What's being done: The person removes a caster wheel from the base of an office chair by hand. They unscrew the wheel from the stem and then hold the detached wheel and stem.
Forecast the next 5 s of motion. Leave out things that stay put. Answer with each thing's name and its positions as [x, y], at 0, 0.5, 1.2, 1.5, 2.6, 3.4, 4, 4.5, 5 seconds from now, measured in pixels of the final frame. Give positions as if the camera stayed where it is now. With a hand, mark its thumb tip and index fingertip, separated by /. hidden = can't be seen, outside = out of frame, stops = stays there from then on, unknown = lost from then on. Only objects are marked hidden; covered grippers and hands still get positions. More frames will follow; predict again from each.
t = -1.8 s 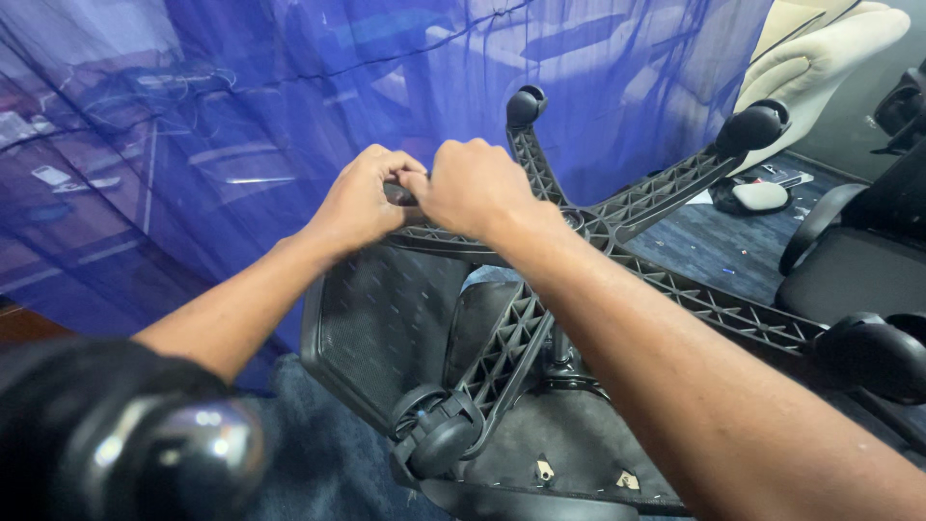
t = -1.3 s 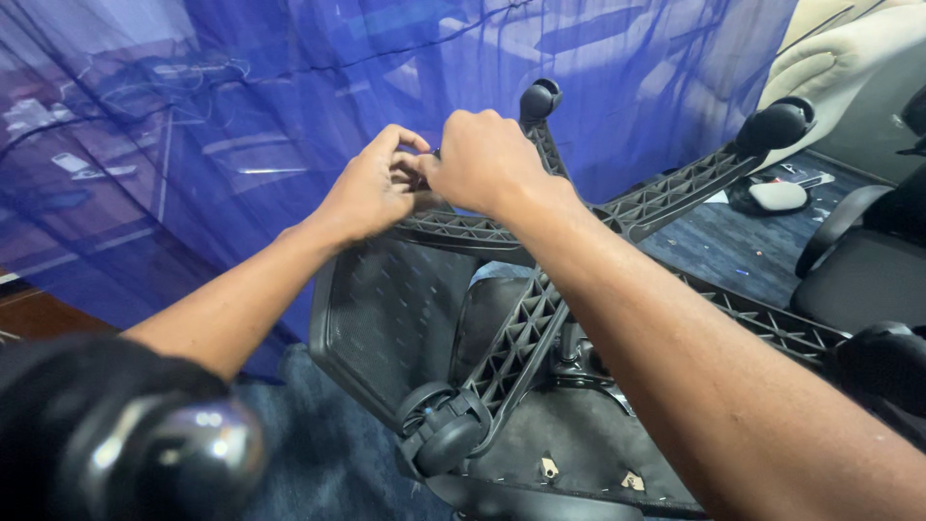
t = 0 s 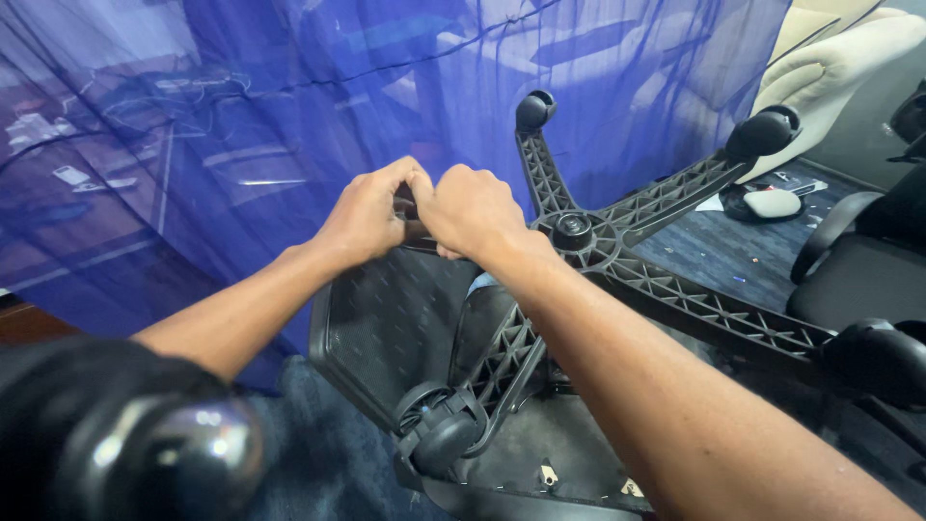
black rounded caster piece with metal stem: [408, 211] [400, 205] [406, 200] [421, 197] [412, 207] [413, 196] [402, 191] [417, 178] [422, 163]
left hand: [426, 219]/[423, 193] [416, 227]/[418, 204] [428, 226]/[424, 200] [433, 213]/[433, 191] [428, 222]/[418, 195] [430, 212]/[418, 177] [422, 214]/[423, 183] [419, 203]/[427, 179] [414, 194]/[424, 186]
right hand: [413, 170]/[443, 229] [410, 184]/[449, 218] [421, 176]/[446, 229] [434, 201]/[458, 188] [416, 177]/[475, 197] [430, 174]/[466, 185] [410, 171]/[445, 187] [421, 173]/[439, 171] [427, 161]/[433, 151]

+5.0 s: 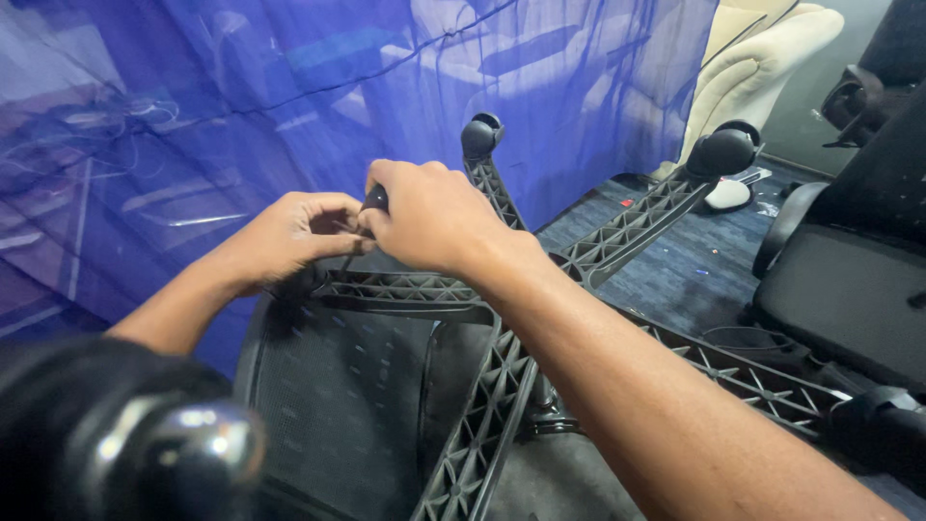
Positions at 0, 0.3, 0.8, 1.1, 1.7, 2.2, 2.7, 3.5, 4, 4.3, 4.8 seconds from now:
black rounded caster piece with metal stem: [368, 211] [351, 234] [358, 244] [357, 224] [340, 232] [332, 231] [345, 225] [328, 223] [336, 213] [337, 207] [329, 207]
left hand: [362, 245]/[374, 234] [371, 252]/[362, 225] [387, 273]/[369, 232] [353, 245]/[366, 226] [344, 254]/[364, 225] [357, 246]/[363, 236] [363, 254]/[359, 241] [349, 243]/[351, 229] [366, 234]/[356, 202] [360, 235]/[373, 222] [354, 230]/[349, 203]
right hand: [371, 215]/[378, 199] [363, 205]/[407, 225] [354, 197]/[391, 214] [365, 240]/[378, 205] [345, 250]/[317, 198] [340, 216]/[378, 190] [336, 199]/[379, 191] [341, 206]/[364, 188] [343, 183]/[370, 169] [333, 186]/[371, 174] [328, 186]/[334, 165]

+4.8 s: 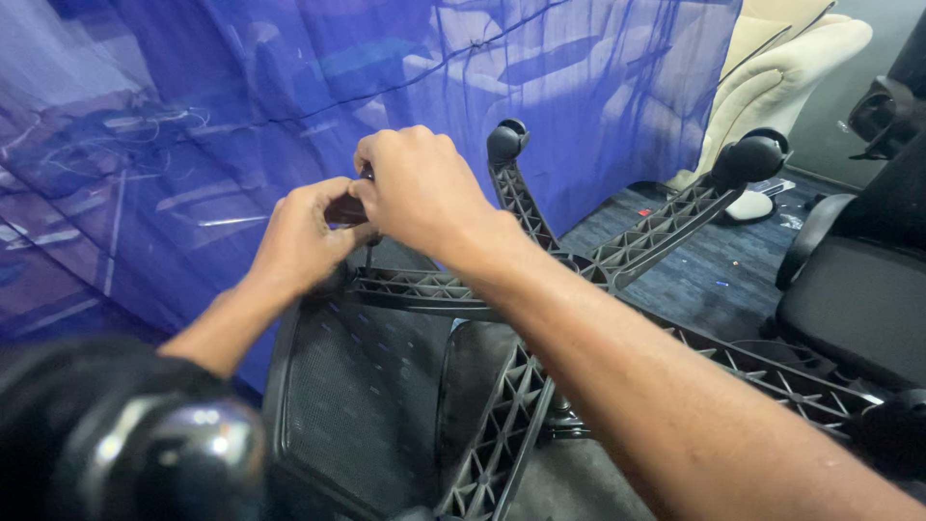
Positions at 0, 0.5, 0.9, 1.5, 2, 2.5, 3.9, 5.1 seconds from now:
black rounded caster piece with metal stem: [357, 205] [364, 200] [364, 213] [382, 247] [387, 237] [396, 230] [391, 232] [395, 222]
left hand: [379, 228]/[375, 203] [376, 240]/[389, 225] [386, 236]/[390, 220] [400, 268]/[398, 242] [409, 263]/[416, 244] [392, 263]/[409, 256] [410, 259]/[422, 240] [399, 252]/[402, 247]
right hand: [358, 185]/[364, 166] [376, 204]/[372, 185] [365, 186]/[408, 192] [395, 214]/[430, 234] [390, 219]/[435, 230] [388, 241]/[405, 226] [396, 218]/[427, 215] [407, 234]/[407, 201]

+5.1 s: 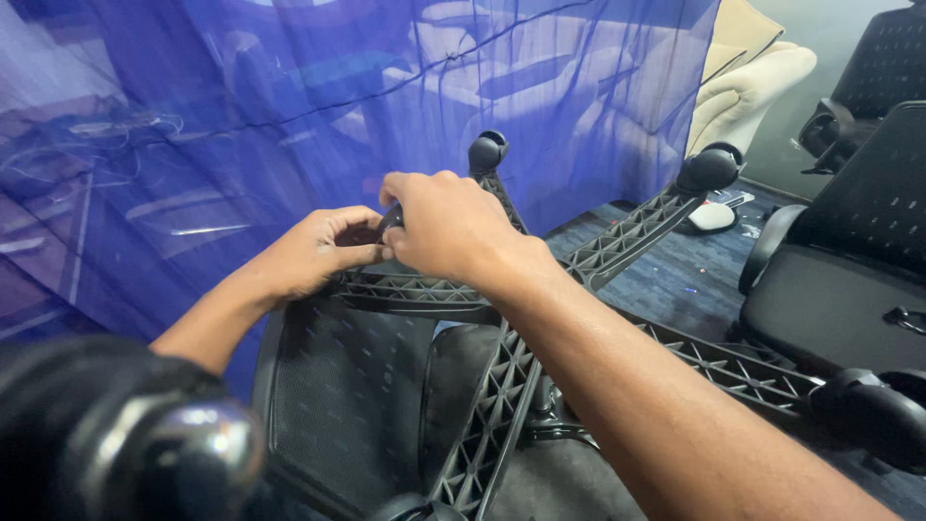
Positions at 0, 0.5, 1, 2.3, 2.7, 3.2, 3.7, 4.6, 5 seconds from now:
black rounded caster piece with metal stem: [383, 226] [388, 220] [380, 221] [372, 241] [386, 231] [384, 234] [379, 253] [512, 177] [509, 174]
left hand: [386, 256]/[390, 251] [388, 249]/[383, 225] [389, 243]/[376, 218] [390, 262]/[388, 238] [387, 264]/[381, 236] [381, 256]/[378, 232] [392, 277]/[393, 262] [519, 224]/[521, 211] [526, 226]/[523, 215]
right hand: [396, 238]/[395, 205] [379, 235]/[408, 212] [375, 204]/[422, 215] [370, 219]/[418, 237] [385, 232]/[404, 225] [381, 257]/[390, 221] [365, 239]/[416, 275] [504, 186]/[525, 168] [503, 185]/[522, 165]

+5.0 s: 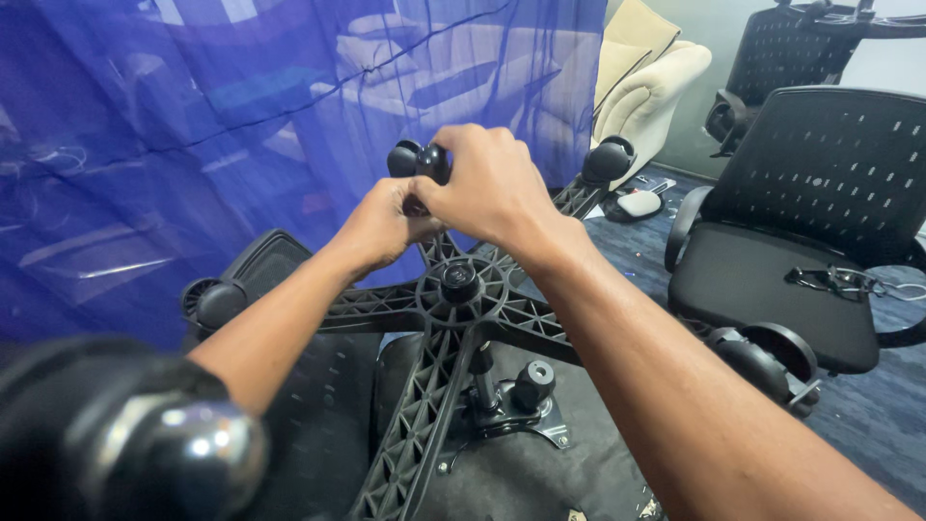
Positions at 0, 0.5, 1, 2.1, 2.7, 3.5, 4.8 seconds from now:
black rounded caster piece with metal stem: [427, 174] [422, 178] [426, 189] [418, 185] [408, 185] stops
left hand: [452, 222]/[449, 213] [445, 229]/[444, 212] [438, 236]/[436, 215] [431, 210]/[428, 194] [428, 213]/[423, 193] [404, 212]/[413, 177] [414, 214]/[410, 189]
right hand: [418, 183]/[436, 163] [412, 188]/[430, 164] [405, 197]/[436, 164] [399, 175]/[432, 158] [387, 176]/[421, 163] [385, 190]/[418, 169] [391, 194]/[414, 166]

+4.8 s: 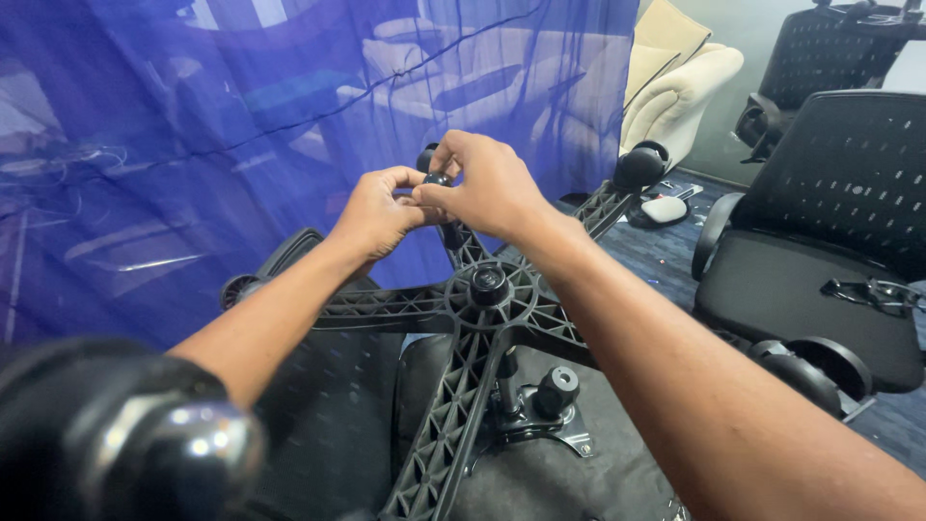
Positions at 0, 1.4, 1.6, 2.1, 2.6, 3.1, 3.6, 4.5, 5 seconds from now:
left hand: [442, 215]/[438, 190] [436, 211]/[429, 173] [458, 208]/[455, 177] [454, 207]/[444, 170] [453, 205]/[440, 184] [449, 207]/[432, 178] [449, 213]/[429, 178] [439, 213]/[431, 182] [449, 219]/[436, 179]
right hand: [421, 195]/[443, 168] [442, 184]/[436, 171] [422, 189]/[456, 163] [426, 191]/[446, 170] [426, 184]/[467, 166] [427, 187]/[445, 166] [425, 184]/[438, 160] [426, 191]/[463, 174] [427, 180]/[436, 165]

